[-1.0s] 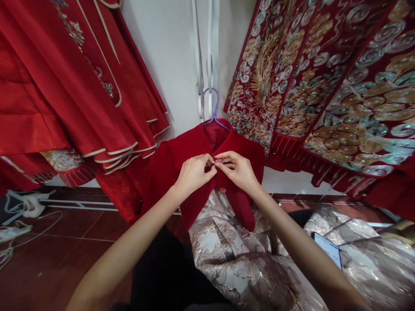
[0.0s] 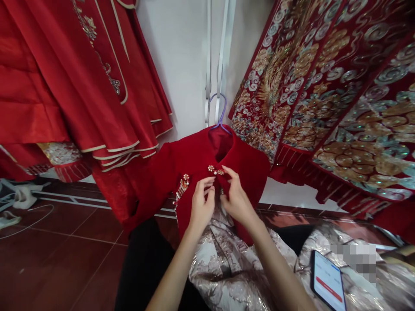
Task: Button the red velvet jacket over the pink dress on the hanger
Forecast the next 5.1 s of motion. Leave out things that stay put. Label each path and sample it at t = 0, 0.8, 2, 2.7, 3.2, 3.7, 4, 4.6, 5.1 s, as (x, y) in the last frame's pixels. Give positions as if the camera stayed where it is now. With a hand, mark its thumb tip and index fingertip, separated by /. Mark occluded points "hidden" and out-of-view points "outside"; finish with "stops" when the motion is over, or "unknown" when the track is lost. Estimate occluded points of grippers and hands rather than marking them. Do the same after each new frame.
red velvet jacket: (215, 173) (209, 178) (207, 178) (207, 176) (207, 177) (207, 177) (207, 179) stops
left hand: (212, 188)/(215, 180) (193, 190)/(184, 183) (192, 188)/(192, 180) (191, 185)/(190, 181) (192, 187)/(191, 182) (184, 190)/(184, 185) (182, 206)/(182, 200) (186, 208)/(180, 207) (185, 211)/(184, 206)
right hand: (226, 194)/(226, 168) (213, 203)/(216, 195) (200, 186)/(198, 182) (197, 183)/(195, 180) (197, 184)/(195, 181) (205, 188)/(206, 181) (209, 212)/(211, 205) (205, 213)/(205, 207) (187, 209)/(187, 206)

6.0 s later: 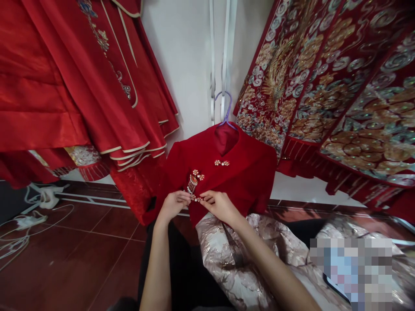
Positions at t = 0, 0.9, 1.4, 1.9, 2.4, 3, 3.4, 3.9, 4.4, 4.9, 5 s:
red velvet jacket: (217, 175) (217, 175) (218, 174) (217, 175) (218, 175) (222, 174) (223, 175) (220, 146) (222, 145) (189, 210) (189, 210)
pink brocade dress: (237, 263) (237, 263) (237, 263) (237, 263) (237, 263) (237, 263) (237, 263) (237, 263) (237, 263) (235, 231) (234, 231)
left hand: (191, 202)/(190, 198) (200, 201)/(196, 201) (199, 183)/(201, 180) (202, 178)/(203, 177) (217, 178)/(212, 181) (231, 165)/(232, 166) (231, 165)/(230, 165) (204, 163)/(203, 167) (187, 149)/(185, 152) (188, 143)/(185, 149) (186, 142)/(185, 149)
right hand: (202, 200)/(199, 196) (199, 203)/(202, 200) (219, 217)/(217, 210) (222, 215)/(220, 208) (238, 224)/(234, 215) (241, 209)/(239, 209) (236, 175)/(234, 165) (239, 155)/(252, 149) (248, 150)/(261, 146) (261, 146)/(263, 155) (265, 146)/(265, 152)

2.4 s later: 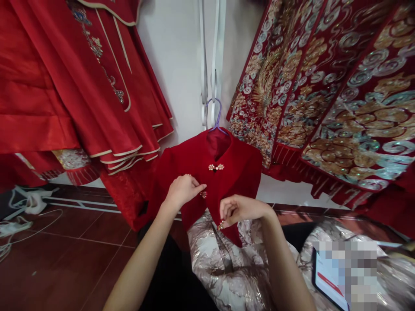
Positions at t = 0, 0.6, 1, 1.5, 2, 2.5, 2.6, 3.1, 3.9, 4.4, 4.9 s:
red velvet jacket: (210, 178) (213, 178) (214, 179) (211, 150) (213, 149) (179, 214) stops
pink brocade dress: (228, 263) (228, 263) (228, 263) (228, 263) (228, 263) (224, 234) (223, 234) (226, 236) stops
left hand: (207, 181)/(203, 185) (221, 169)/(222, 170) (221, 169)/(220, 169) (195, 166)/(195, 171) (179, 153)/(177, 156) (179, 147)/(176, 153) (177, 146)/(176, 152) (177, 168)/(180, 168) (180, 155)/(182, 156) (186, 160)/(190, 158) (166, 160)/(166, 162)
right hand: (225, 227)/(222, 219) (229, 213)/(228, 213) (225, 178)/(223, 169) (229, 159)/(243, 153) (239, 154)/(251, 150) (249, 151)/(252, 159) (253, 151)/(254, 156) (271, 170)/(272, 171) (285, 174)/(287, 174) unknown

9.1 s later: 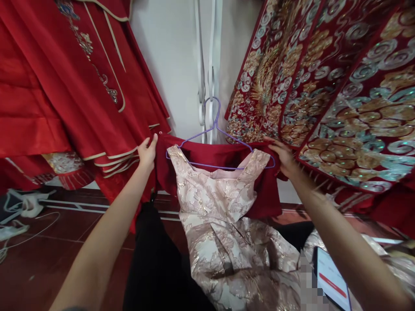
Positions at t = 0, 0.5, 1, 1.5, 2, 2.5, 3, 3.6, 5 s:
red velvet jacket: (219, 157) (215, 162) (218, 177) (215, 175) (214, 176) (213, 178) (214, 179) (213, 176) (213, 179)
left hand: (157, 135)/(157, 139) (177, 160)/(176, 160) (209, 172)/(209, 172) (204, 173)/(203, 170) (205, 175)/(205, 173) (209, 173)/(207, 175) (210, 172)/(210, 173) (196, 181)/(195, 177) (185, 188)/(185, 182)
right hand: (268, 146)/(264, 141) (264, 161)/(267, 155) (220, 177)/(222, 169) (213, 176)/(212, 170) (213, 171)/(211, 168) (210, 169)/(211, 165) (212, 171)/(214, 162) (213, 198)/(213, 172) (193, 205)/(199, 196)

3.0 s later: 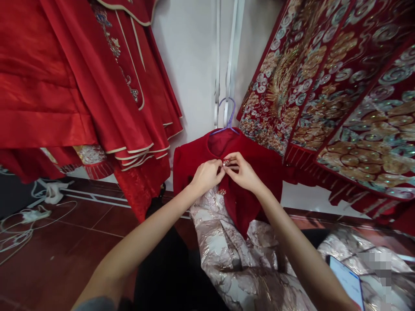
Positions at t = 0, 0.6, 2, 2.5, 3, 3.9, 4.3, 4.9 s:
left hand: (223, 170)/(222, 171) (208, 178)/(207, 175) (196, 185)/(196, 179) (196, 186)/(198, 179) (197, 184)/(197, 178) (194, 184)/(194, 175) (198, 199)/(199, 185) (193, 191)/(193, 184)
right hand: (225, 169)/(227, 160) (224, 196)/(225, 170) (207, 200)/(211, 192) (208, 189)/(209, 186) (203, 180)/(203, 180) (203, 182)/(201, 179) (217, 212)/(219, 204) (215, 211)/(215, 202)

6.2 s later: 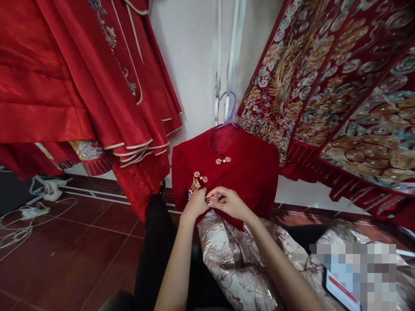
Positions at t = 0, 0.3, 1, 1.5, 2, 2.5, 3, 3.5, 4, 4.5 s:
left hand: (210, 202)/(209, 199) (208, 205)/(208, 201) (209, 205)/(208, 200) (207, 201)/(208, 200) (203, 202)/(203, 197) (212, 203)/(207, 200) (200, 177)/(202, 180) (200, 176)/(202, 176) (210, 174)/(211, 184) (224, 161)/(223, 159)
right hand: (210, 203)/(208, 198) (213, 200)/(207, 198) (212, 200)/(209, 197) (211, 198)/(209, 198) (227, 187)/(222, 187) (211, 201)/(211, 199) (217, 211)/(213, 207) (215, 212)/(211, 209) (226, 210)/(221, 207) (236, 214)/(231, 211)

